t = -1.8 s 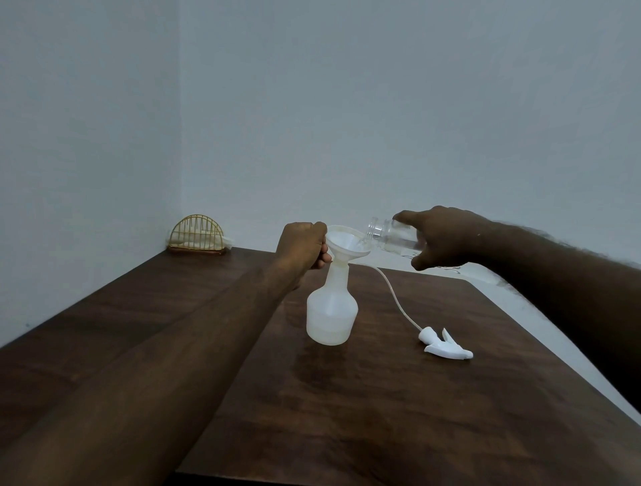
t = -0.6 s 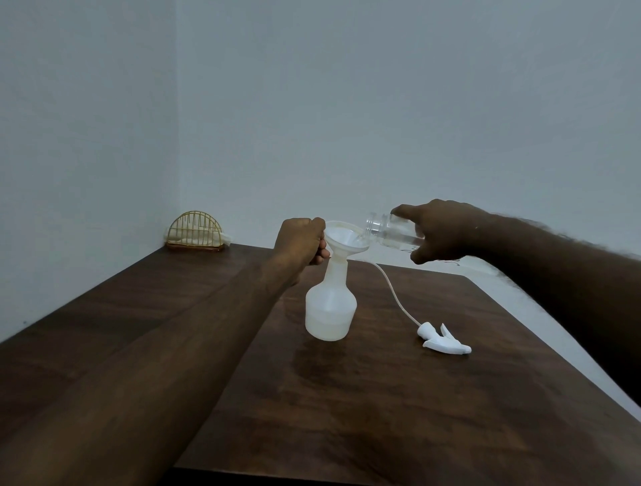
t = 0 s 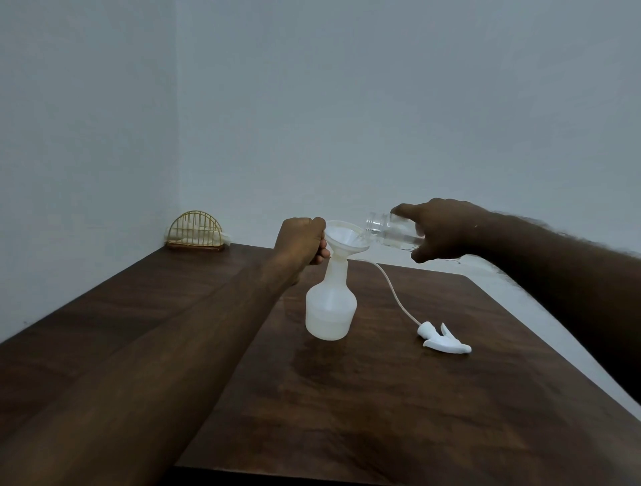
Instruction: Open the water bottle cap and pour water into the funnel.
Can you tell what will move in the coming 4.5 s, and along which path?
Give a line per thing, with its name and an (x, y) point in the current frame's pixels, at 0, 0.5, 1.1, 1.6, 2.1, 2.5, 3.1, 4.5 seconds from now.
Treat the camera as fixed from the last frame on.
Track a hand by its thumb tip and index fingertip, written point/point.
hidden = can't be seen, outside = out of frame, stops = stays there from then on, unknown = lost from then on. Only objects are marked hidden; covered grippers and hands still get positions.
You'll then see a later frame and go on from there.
clear plastic water bottle: (405, 233) (404, 232) (404, 230) (404, 230) (403, 230) (404, 230) (405, 227) (423, 202)
right hand: (413, 251)/(392, 209) (412, 250)/(391, 209) (413, 248)/(393, 208) (413, 247)/(393, 206) (414, 245)/(390, 206) (415, 240)/(389, 204) (415, 235)/(389, 201) (404, 225)/(371, 190)

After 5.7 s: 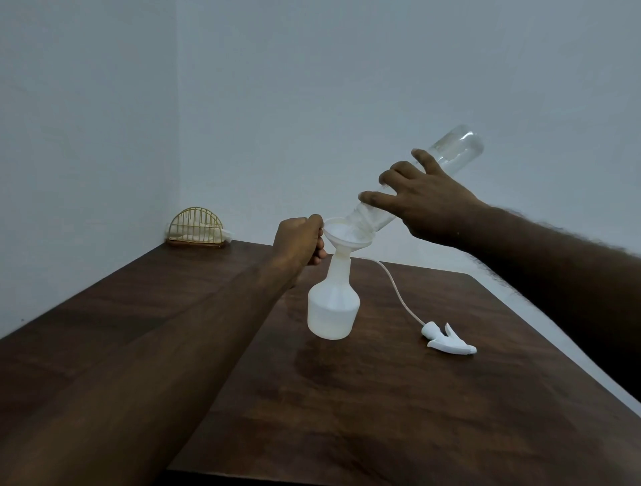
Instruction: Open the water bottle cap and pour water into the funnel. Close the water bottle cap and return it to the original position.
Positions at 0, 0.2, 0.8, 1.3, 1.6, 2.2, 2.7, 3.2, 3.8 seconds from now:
clear plastic water bottle: (417, 180) (419, 177) (421, 181) (424, 189) (426, 193) (426, 192) (427, 201) (404, 240) (298, 299)
left hand: (317, 226)/(322, 237) (317, 225)/(322, 236) (317, 226)/(320, 236) (317, 226)/(321, 236) (317, 225)/(321, 236) (316, 226)/(319, 237) (316, 227)/(319, 237) (313, 209)/(321, 238) (216, 279)/(209, 288)
right hand: (411, 201)/(371, 191) (413, 197)/(374, 188) (412, 199)/(376, 189) (418, 203)/(391, 187) (415, 208)/(391, 187) (417, 209)/(393, 188) (418, 215)/(399, 189) (384, 238)/(415, 216) (283, 292)/(312, 273)

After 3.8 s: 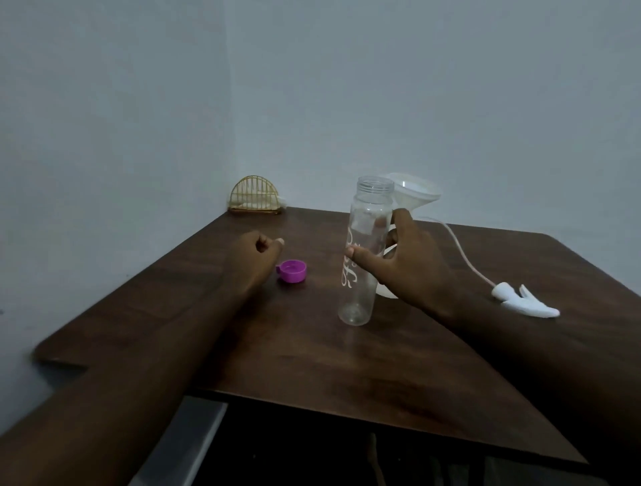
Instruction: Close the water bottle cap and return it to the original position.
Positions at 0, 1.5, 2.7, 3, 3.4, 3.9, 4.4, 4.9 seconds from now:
clear plastic water bottle: (365, 253) (337, 245) (335, 244) (323, 245) (324, 245) (328, 244) (324, 244) (323, 244)
purple bottle cap: (292, 271) (338, 129) (353, 187) (328, 182) (331, 182) (343, 187) (331, 178) (328, 180)
left hand: (280, 240)/(273, 248) (325, 114)/(338, 127) (354, 253)/(345, 227) (345, 248)/(334, 223) stops
right hand: (348, 248)/(376, 229) (331, 144)/(324, 106) (308, 146)/(361, 170) (323, 186)/(317, 168) (346, 187)/(309, 172) (308, 177)/(348, 177) (345, 184)/(308, 175) (301, 189)/(337, 182)

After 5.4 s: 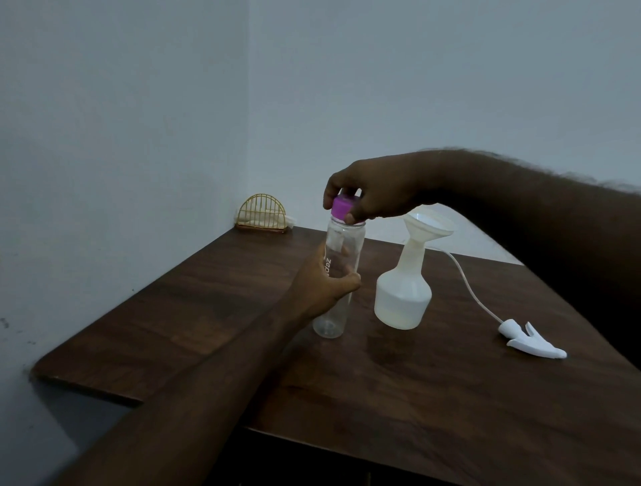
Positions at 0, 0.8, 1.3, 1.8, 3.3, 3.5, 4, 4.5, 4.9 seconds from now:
left hand: (358, 273)/(349, 250) (362, 277)/(353, 255) (360, 277)/(354, 251) (360, 279)/(355, 263) (359, 276)/(352, 253) (360, 276)/(352, 254) (361, 273)/(351, 250) (364, 273)/(355, 252) (365, 281)/(343, 251)
right hand: (340, 216)/(328, 206) (355, 219)/(330, 217) (335, 221)/(350, 210) (370, 216)/(334, 215) (326, 161)/(373, 183) (322, 184)/(348, 196) (330, 221)/(329, 203) (326, 201)/(348, 197) (321, 211)/(350, 205)

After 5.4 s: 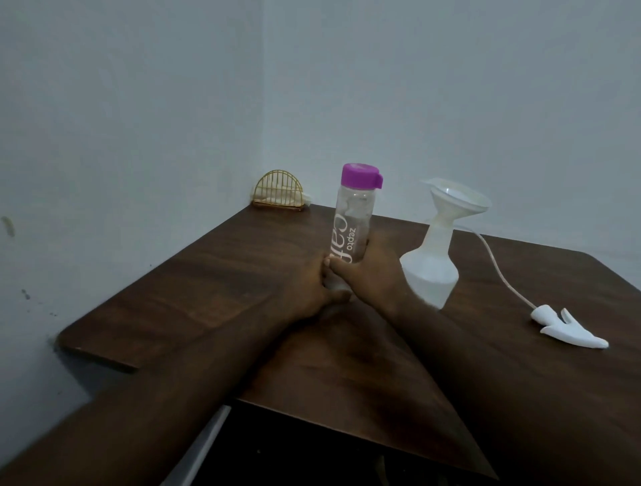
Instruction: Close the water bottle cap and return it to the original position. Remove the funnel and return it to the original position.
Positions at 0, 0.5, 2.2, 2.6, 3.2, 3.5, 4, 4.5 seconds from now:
clear plastic water bottle: (350, 235) (334, 201) (345, 177) stops
purple bottle cap: (361, 176) (341, 154) (351, 141) stops
left hand: (349, 295)/(335, 261) (319, 239)/(317, 220) (329, 243)/(327, 239) unknown
right hand: (318, 260)/(344, 242) (319, 234)/(339, 227) (333, 227)/(350, 225) (352, 278)/(353, 273) (441, 270)/(437, 274) (498, 209)/(494, 221) (497, 182)/(500, 189) (473, 197)/(469, 212)

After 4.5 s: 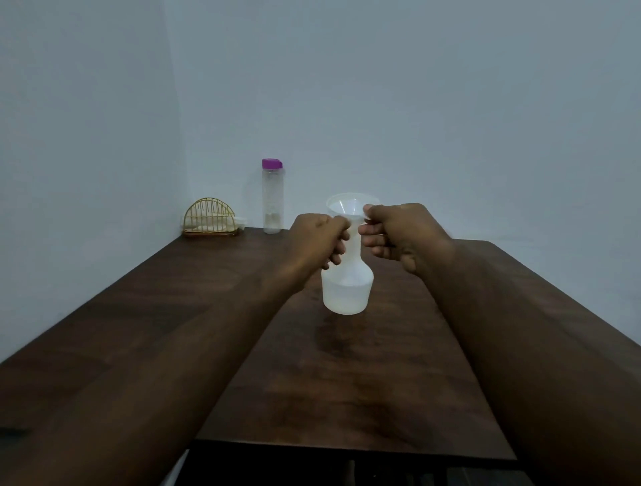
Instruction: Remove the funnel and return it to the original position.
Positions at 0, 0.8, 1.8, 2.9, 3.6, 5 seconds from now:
white plastic funnel: (352, 205) (359, 199) (355, 210) (358, 196) (354, 196) (262, 213)
left hand: (343, 222)/(345, 239) (364, 276)/(342, 255) (361, 278)/(337, 256) (359, 278)/(332, 255) (359, 279)/(334, 255) (253, 271)/(244, 254)
right hand: (367, 208)/(365, 221) (386, 198)/(377, 206) (381, 204)/(371, 217) (385, 187)/(384, 203) (383, 184)/(370, 197) (270, 218)/(274, 214)

